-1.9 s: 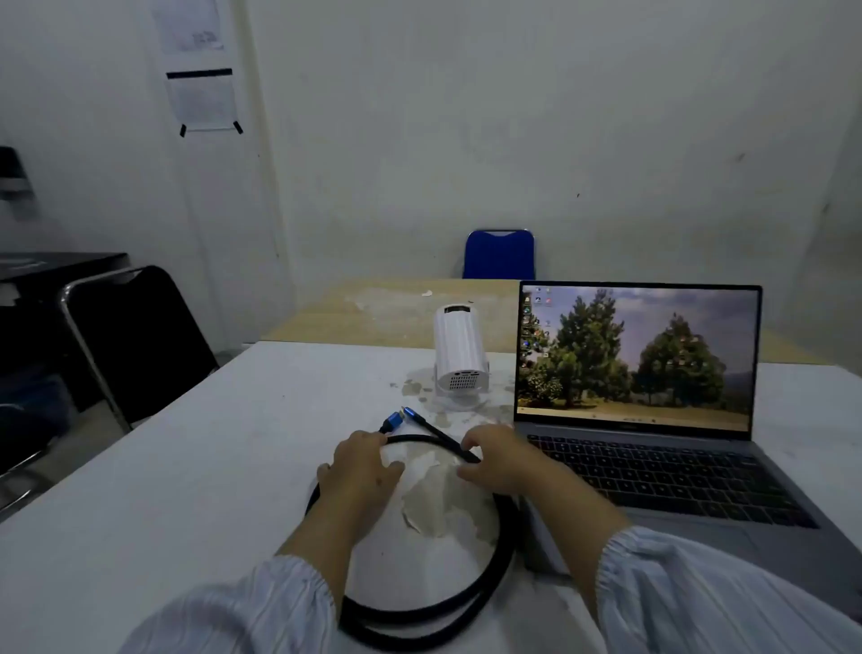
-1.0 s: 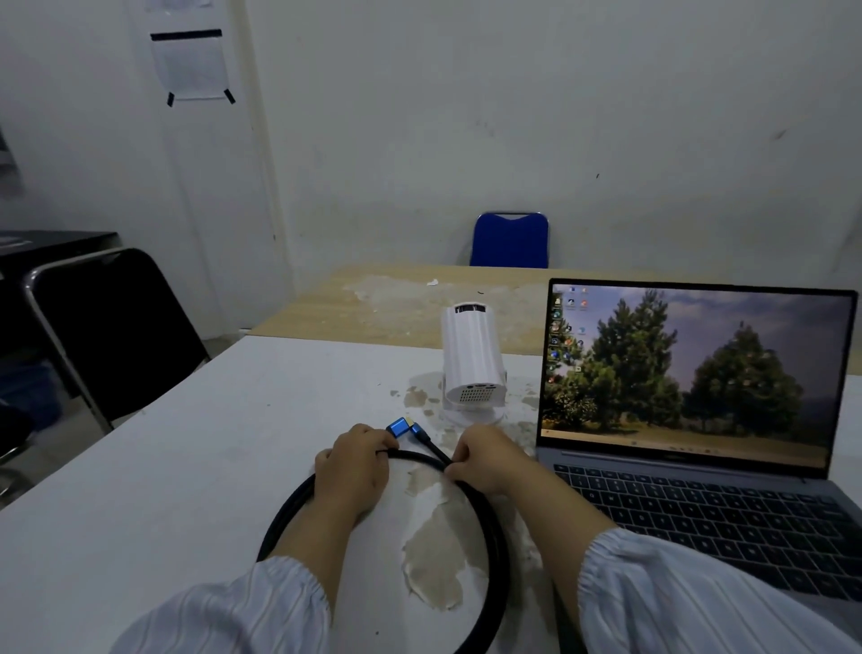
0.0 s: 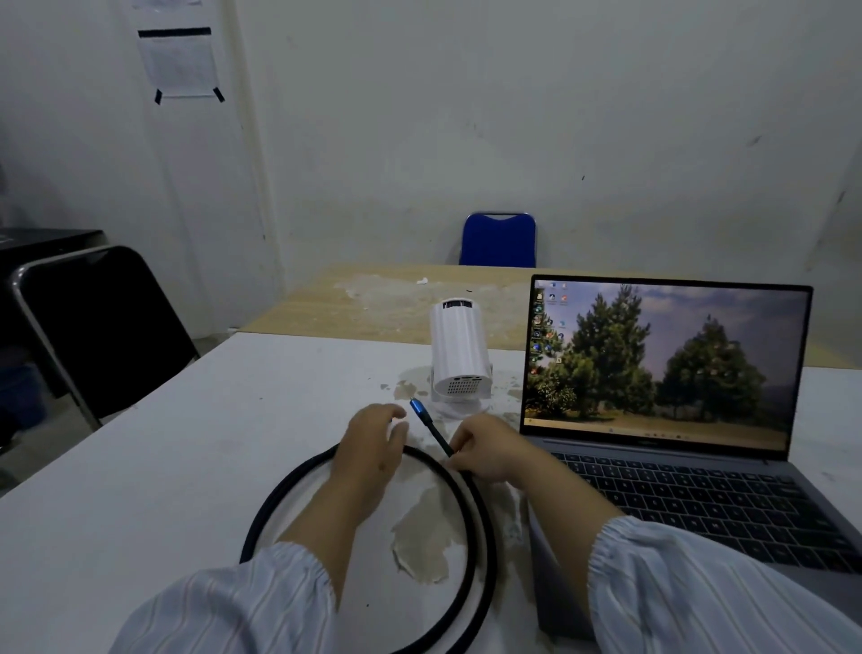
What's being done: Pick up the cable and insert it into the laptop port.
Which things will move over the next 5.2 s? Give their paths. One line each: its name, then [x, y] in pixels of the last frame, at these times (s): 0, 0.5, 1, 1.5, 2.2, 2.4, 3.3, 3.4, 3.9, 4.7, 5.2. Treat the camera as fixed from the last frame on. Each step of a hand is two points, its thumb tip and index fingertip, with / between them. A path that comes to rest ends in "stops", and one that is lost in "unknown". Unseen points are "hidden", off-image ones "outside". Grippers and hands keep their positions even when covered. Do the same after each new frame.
black cable with blue connectors: [471, 553] [469, 533] [467, 529] [289, 460] [276, 454] [268, 458] [274, 448] [275, 447] [273, 441] [278, 435] [286, 432]
left hand: [402, 418]/[403, 412] [437, 396]/[437, 377] [487, 400]/[482, 379] [512, 434]/[527, 424] [507, 443]/[506, 434] [511, 463]/[505, 437] [500, 450]/[493, 443] [500, 456]/[492, 449] [502, 473]/[505, 450] [503, 478]/[509, 457] [505, 480]/[510, 458]
right hand: [446, 460]/[448, 466] [454, 463]/[458, 448] [483, 433]/[493, 444] [524, 427]/[522, 417] [509, 447]/[503, 443] [507, 444]/[497, 443] [547, 444]/[536, 438] [551, 444]/[536, 437] [549, 437]/[536, 436] [548, 438]/[533, 435] [532, 453]/[531, 430]

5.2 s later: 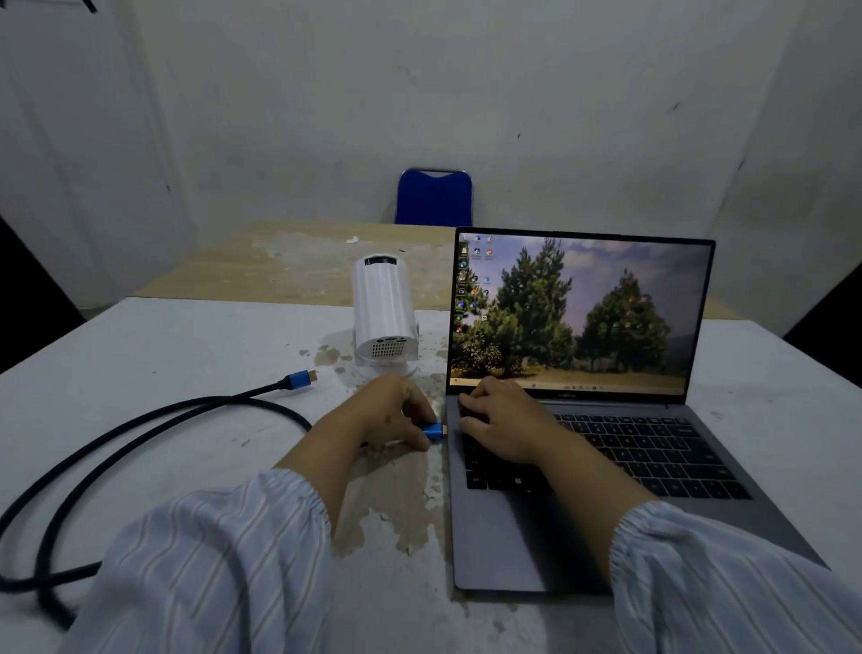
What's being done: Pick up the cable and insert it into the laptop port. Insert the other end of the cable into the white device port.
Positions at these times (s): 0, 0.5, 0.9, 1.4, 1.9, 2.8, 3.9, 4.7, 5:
black cable with blue connectors: [175, 409] [184, 406] [187, 404] [181, 405] [177, 407] [322, 471] [353, 451] [360, 440] [363, 441]
left hand: [429, 442]/[436, 419] [432, 441]/[438, 421] [437, 443]/[439, 421] [438, 442]/[442, 418] [438, 444]/[438, 422] [282, 380]/[288, 377] [366, 331]/[360, 311] [387, 316]/[389, 290] [388, 318]/[390, 299]
right hand: [457, 414]/[457, 391] [457, 415]/[458, 393] [455, 416]/[458, 394] [459, 414]/[457, 389] [453, 404]/[469, 409] [309, 391]/[312, 398] [401, 365]/[382, 361] [393, 351]/[372, 351] [394, 353]/[377, 350]

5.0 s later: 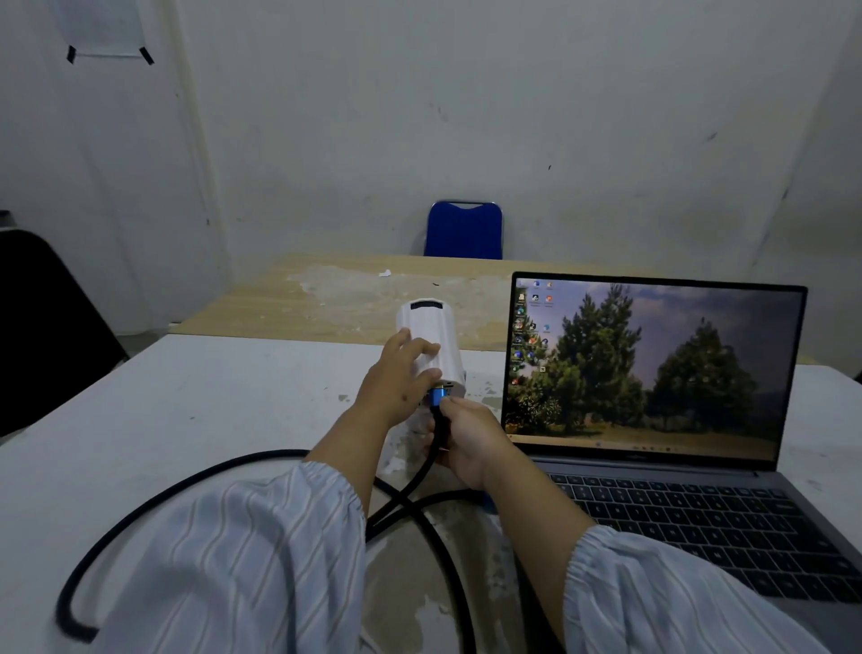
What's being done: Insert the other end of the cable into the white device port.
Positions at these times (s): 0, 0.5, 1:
left hand: [435, 366]/[436, 345] [438, 368]/[420, 324] [437, 367]/[420, 324]

